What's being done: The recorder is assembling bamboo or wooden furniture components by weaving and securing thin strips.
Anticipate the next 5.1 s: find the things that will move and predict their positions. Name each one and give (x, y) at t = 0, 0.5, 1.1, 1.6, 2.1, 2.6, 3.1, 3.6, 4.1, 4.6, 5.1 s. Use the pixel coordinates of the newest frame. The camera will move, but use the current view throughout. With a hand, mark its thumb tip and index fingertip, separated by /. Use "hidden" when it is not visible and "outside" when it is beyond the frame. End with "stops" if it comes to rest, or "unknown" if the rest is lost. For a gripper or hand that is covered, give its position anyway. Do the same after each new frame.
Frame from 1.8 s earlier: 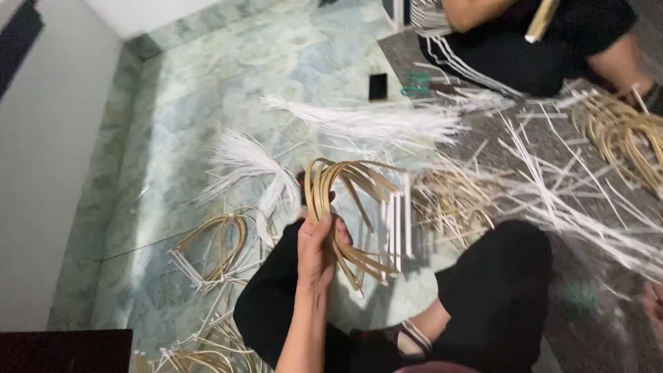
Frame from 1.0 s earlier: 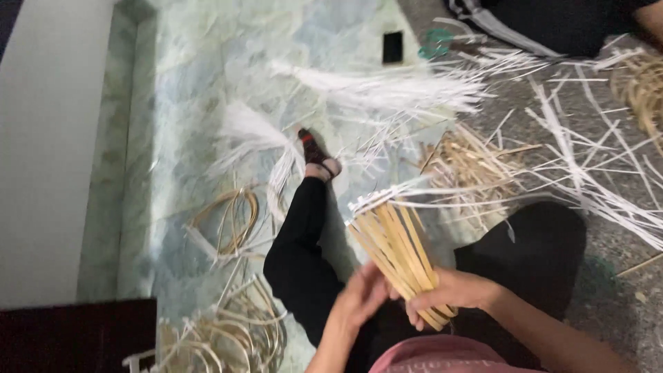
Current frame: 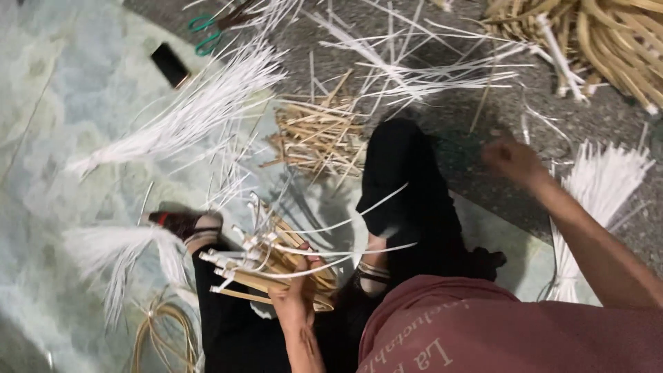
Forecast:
bundle of bent bamboo loops with white crossbars: (275, 259) (282, 244) (223, 259) (215, 281) (227, 276) (219, 283) (233, 270) (239, 267) (236, 271) (237, 271) (247, 271)
green-handled scissors: (458, 151) (447, 147) (281, 327) outside outside outside outside outside outside outside outside
left hand: (305, 262)/(297, 248) (313, 251)/(311, 241) (282, 248)/(269, 240) (272, 252)/(269, 240) (290, 252)/(292, 244) (276, 257)/(272, 247) (300, 256)/(295, 246) (291, 255)/(288, 245) (297, 264)/(293, 254) (298, 266)/(294, 255) (303, 272)/(297, 256)
right hand: (475, 160)/(472, 158) (456, 149)/(462, 145) (390, 258)/(364, 247) (315, 312)/(306, 307) (319, 301)/(302, 281) (316, 301)/(316, 300) (305, 299)/(310, 300) (326, 294)/(330, 302) (328, 310)/(326, 304) (331, 312)/(334, 302) (325, 303)/(308, 288)

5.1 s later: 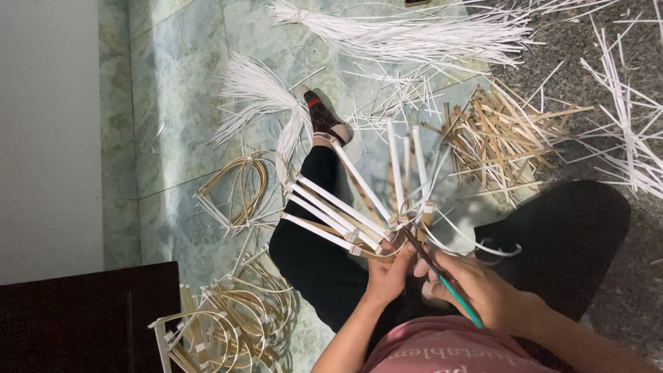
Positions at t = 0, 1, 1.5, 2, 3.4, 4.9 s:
bundle of bent bamboo loops with white crossbars: (365, 205) (358, 209) (357, 212) (346, 213) (343, 218) (343, 218)
green-handled scissors: (437, 274) (437, 276) (433, 278) (440, 292) (442, 275) (430, 280)
left hand: (411, 244)/(412, 228) (405, 248)/(404, 231) (405, 257)/(408, 245) (395, 254)/(395, 237) (393, 253)/(393, 235) (395, 243)/(377, 222)
right hand: (430, 286)/(416, 261) (432, 289)/(430, 294) (426, 290)/(415, 279) (432, 307)/(437, 304) (438, 283)/(435, 299) (431, 280)/(415, 293)

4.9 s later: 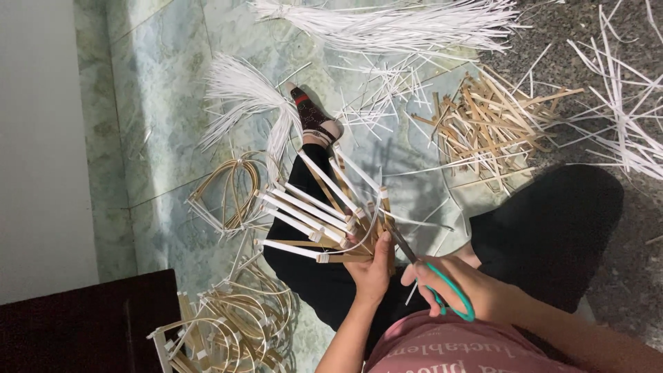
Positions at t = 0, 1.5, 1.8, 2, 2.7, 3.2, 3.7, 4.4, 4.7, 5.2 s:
bundle of bent bamboo loops with white crossbars: (331, 212) (370, 222) (334, 184) (274, 170) (76, 358) (258, 156) (339, 139) (356, 155) (341, 143) (344, 144)
green-handled scissors: (423, 269) (643, 206) (624, 269) (613, 307) hidden hidden hidden hidden hidden hidden
left hand: (386, 234)/(366, 214) (351, 206)/(360, 178) (304, 178)/(325, 147) (218, 175)/(241, 128) (39, 277)/(60, 242) (243, 127)/(232, 111) (294, 109)/(316, 101) (352, 172)/(365, 159) (355, 171)/(353, 142) (359, 166)/(363, 155)
right hand: (423, 270)/(408, 283) (578, 222)/(597, 230) outside (602, 229)/(612, 227) (400, 155)/(396, 143) (407, 151)/(405, 144) (373, 180)/(366, 172) (375, 156)/(369, 153) (370, 162)/(358, 150) (379, 160)/(367, 154)

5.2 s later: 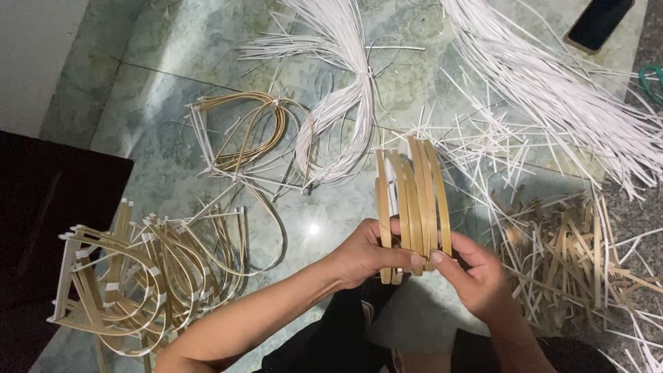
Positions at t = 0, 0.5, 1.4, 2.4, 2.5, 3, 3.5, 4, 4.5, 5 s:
bundle of bent bamboo loops with white crossbars: (412, 209) (412, 211) (409, 212) (398, 205) (400, 205) (400, 209) (404, 209) (394, 207) (386, 206) (387, 207)
left hand: (415, 258)/(427, 244) (410, 262)/(425, 249) (408, 260)/(418, 251) (400, 247)/(401, 201) (399, 249)/(403, 204) (395, 245)/(403, 209) (392, 250)/(406, 205) (387, 252)/(399, 198) (384, 250)/(392, 196) (382, 230)/(382, 190)
right hand: (437, 257)/(427, 234) (429, 261)/(423, 237) (425, 258)/(419, 239) (410, 247)/(405, 226) (412, 245)/(405, 226) (415, 241)/(409, 226) (419, 239)/(418, 226) (407, 239)/(412, 220) (408, 235)/(409, 222) (424, 242)/(407, 234)

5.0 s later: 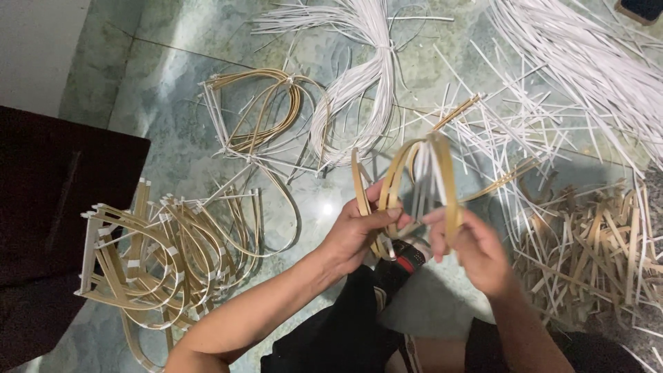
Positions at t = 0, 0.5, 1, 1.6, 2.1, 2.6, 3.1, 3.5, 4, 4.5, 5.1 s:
bundle of bent bamboo loops with white crossbars: (404, 195) (371, 194) (393, 199) (396, 192) (439, 199) (495, 190) (361, 177) (363, 174) (367, 164) (402, 157) (428, 179)
small bunch of U-shaped bamboo loops: (443, 192) (494, 125) (472, 144) stops
left hand: (398, 219)/(399, 176) (389, 225)/(398, 173) (382, 194)/(405, 181) (374, 185)/(392, 164) (360, 192)/(368, 174) (413, 242)/(431, 233) (395, 214)/(406, 200) (398, 214)/(411, 196) (399, 199)/(407, 183) (418, 167)/(427, 159) (435, 189)/(451, 181)
right hand: (444, 232)/(426, 223) (458, 185)/(459, 178) (409, 231)/(403, 217) (394, 250)/(406, 240) (458, 224)/(453, 206) (573, 272)/(569, 264) (463, 171)/(465, 167) (476, 162)/(473, 159) (472, 172)/(470, 166) (475, 217)/(475, 203) (563, 299)/(551, 296)

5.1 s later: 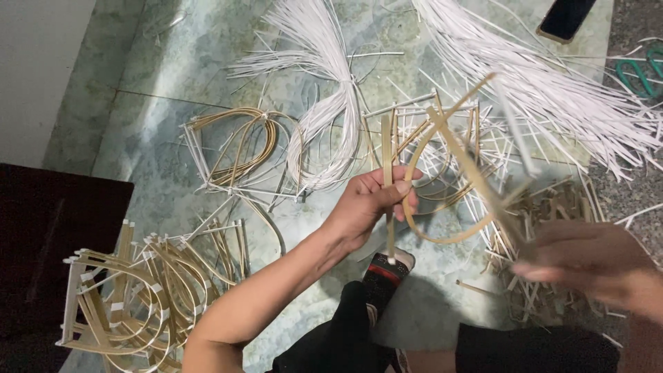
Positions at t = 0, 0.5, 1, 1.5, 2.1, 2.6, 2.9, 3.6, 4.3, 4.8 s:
bundle of bent bamboo loops with white crossbars: (399, 176) (428, 171) (407, 192) (315, 168) (478, 218) (483, 272) (469, 290) (419, 244) (425, 252) (421, 255)
left hand: (405, 184)/(420, 177) (448, 223)/(465, 213) (424, 198)/(430, 186) (336, 164)/(333, 142) (459, 247)/(472, 217) (456, 262)/(468, 274) (433, 291)/(431, 314) (388, 230)/(390, 239) (388, 244)/(397, 244) (389, 249)/(395, 252)
right hand: (531, 278)/(520, 275) (464, 226)/(464, 221) (447, 237)/(441, 221) (427, 188)/(421, 173) (475, 260)/(471, 248) (519, 299)/(566, 251) (476, 278)/(476, 269) (449, 250)/(455, 244) (457, 254)/(455, 245) (441, 269)/(438, 245)

